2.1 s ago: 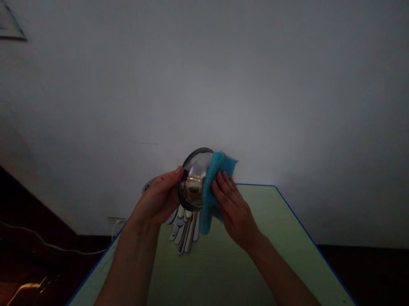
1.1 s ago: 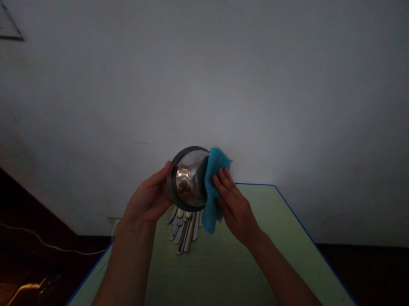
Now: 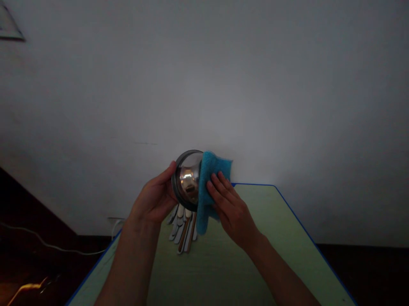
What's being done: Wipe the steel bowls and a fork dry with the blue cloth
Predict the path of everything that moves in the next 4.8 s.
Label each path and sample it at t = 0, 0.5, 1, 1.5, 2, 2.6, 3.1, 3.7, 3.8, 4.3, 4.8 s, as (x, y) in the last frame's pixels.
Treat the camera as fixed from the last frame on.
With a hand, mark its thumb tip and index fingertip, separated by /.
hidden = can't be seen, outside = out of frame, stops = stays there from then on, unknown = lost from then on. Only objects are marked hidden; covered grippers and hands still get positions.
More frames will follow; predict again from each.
steel bowl: (191, 179) (194, 179) (195, 181) (196, 187) (198, 188) (201, 186) (203, 184) (208, 181) stops
blue cloth: (210, 187) (210, 188) (212, 188) (214, 188) (218, 189) (223, 193) (224, 194) (227, 194) (228, 193) (226, 201) (224, 202)
left hand: (179, 164)/(194, 162) (184, 167)/(196, 167) (191, 172)/(198, 179) (193, 180)/(198, 188) (189, 178)/(195, 186) (189, 177)/(194, 183) (193, 180)/(201, 187) (200, 184)/(209, 190) (200, 185)/(210, 190) (205, 190)/(217, 190) (205, 198)/(219, 197)
right hand: (216, 204)/(208, 183) (214, 205)/(208, 183) (216, 205)/(209, 183) (219, 202)/(213, 180) (223, 195)/(223, 170) (227, 191)/(231, 169) (225, 190)/(231, 170) (222, 188)/(217, 180) (222, 188)/(216, 181) (218, 189)/(210, 189) (217, 188)/(206, 188)

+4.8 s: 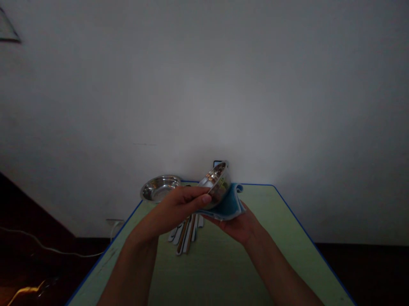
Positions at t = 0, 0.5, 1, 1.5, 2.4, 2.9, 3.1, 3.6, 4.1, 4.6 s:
steel bowl: (214, 183) (209, 184) (205, 189) (200, 194) (205, 192) (208, 190) (207, 191) (206, 193) (208, 195) (214, 191)
blue cloth: (228, 204) (229, 202) (229, 203) (227, 210) (227, 210) (233, 206) (233, 206) (230, 210) (197, 218) (195, 210)
left hand: (210, 201)/(223, 199) (211, 207)/(214, 215) (209, 214)/(212, 218) (207, 223)/(215, 218) (182, 175)/(185, 166) (180, 174)/(202, 184) (182, 174)/(203, 185) (191, 181)/(194, 186) (191, 181)/(197, 186) (190, 180)/(203, 189)
right hand: (220, 190)/(209, 190) (223, 188)/(211, 190) (227, 184)/(208, 190) (224, 184)/(207, 189) (226, 186)/(216, 185) (229, 186)/(222, 185) (227, 186)/(220, 186) (226, 188)/(226, 180) (227, 189)/(230, 197) (234, 189)/(237, 194)

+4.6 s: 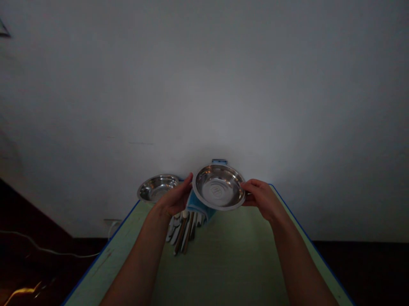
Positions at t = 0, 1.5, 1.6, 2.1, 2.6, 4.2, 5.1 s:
steel bowl: (219, 187) (259, 184) (259, 184) (259, 186) hidden (259, 188) (267, 189)
left hand: (194, 176)/(207, 185) (193, 195)/(199, 182) (193, 195)/(198, 182) (193, 194)/(199, 182) (193, 195)/(198, 181) (192, 194)/(198, 182) (198, 198)/(202, 185)
right hand: (240, 184)/(243, 189) (277, 186)/(274, 187) stops

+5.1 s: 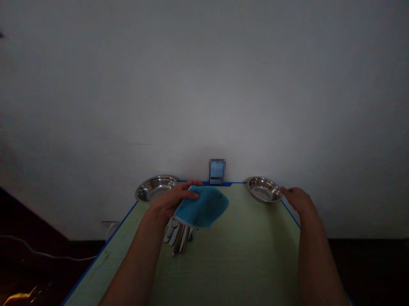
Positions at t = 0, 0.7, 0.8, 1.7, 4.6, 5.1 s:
blue cloth: (203, 207) (210, 207) (210, 208) (226, 212) (229, 211) (230, 211)
left hand: (200, 197)/(203, 184) (206, 197)/(207, 182) (207, 196)/(207, 181) (201, 185)/(200, 181) unknown

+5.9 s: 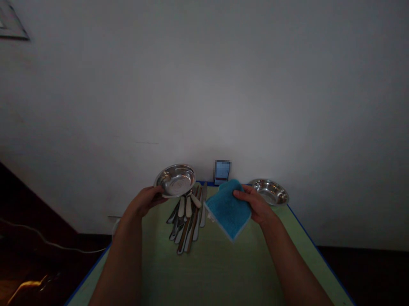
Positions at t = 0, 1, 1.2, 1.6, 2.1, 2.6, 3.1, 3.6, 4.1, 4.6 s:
steel bowl: (174, 181) (187, 176) (190, 175) (196, 177) (200, 177) (212, 182) (224, 185) (233, 186) stops
blue cloth: (229, 209) (230, 197) (231, 195) (234, 194) (238, 198) (246, 191) (245, 187) (240, 186) (239, 184) (237, 183)
left hand: (166, 192)/(165, 190) (176, 186)/(179, 182) (179, 185)/(181, 184) (185, 186)/(185, 186) (189, 186)/(191, 184) (203, 184)/(203, 183) (218, 191)/(214, 183) (224, 196)/(226, 179) (226, 196)/(230, 180) (225, 196)/(230, 184)
right hand: (233, 194)/(229, 190) (236, 187)/(235, 182) (237, 189)/(237, 181) (239, 186)/(243, 176) (239, 185)/(239, 184) (248, 180)/(249, 177) (240, 177)/(243, 173) (239, 180)/(237, 171) (239, 179)/(232, 170) (235, 180)/(229, 170)

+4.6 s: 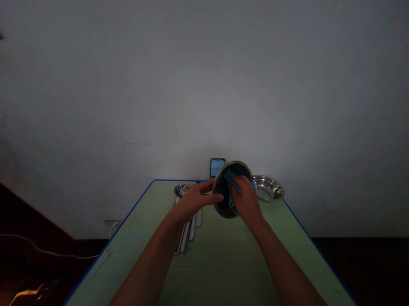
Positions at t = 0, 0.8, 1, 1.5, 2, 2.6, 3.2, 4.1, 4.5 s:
blue cloth: (233, 186) (233, 184) (233, 184) (232, 184) (232, 184) (232, 187) (236, 189) (244, 187) (246, 188)
left hand: (224, 198)/(228, 187) (223, 196)/(227, 187) (223, 195)/(226, 187) (220, 192)/(220, 193) (218, 189)/(221, 186) (216, 189)/(219, 188) (216, 190)/(220, 186) stops
right hand: (232, 184)/(226, 175) (226, 187)/(219, 178) (225, 188)/(219, 180) (224, 193)/(215, 185) (224, 198)/(212, 192) (226, 202)/(214, 198) (229, 204)/(218, 202) (234, 200)/(226, 199) (235, 199)/(229, 199)

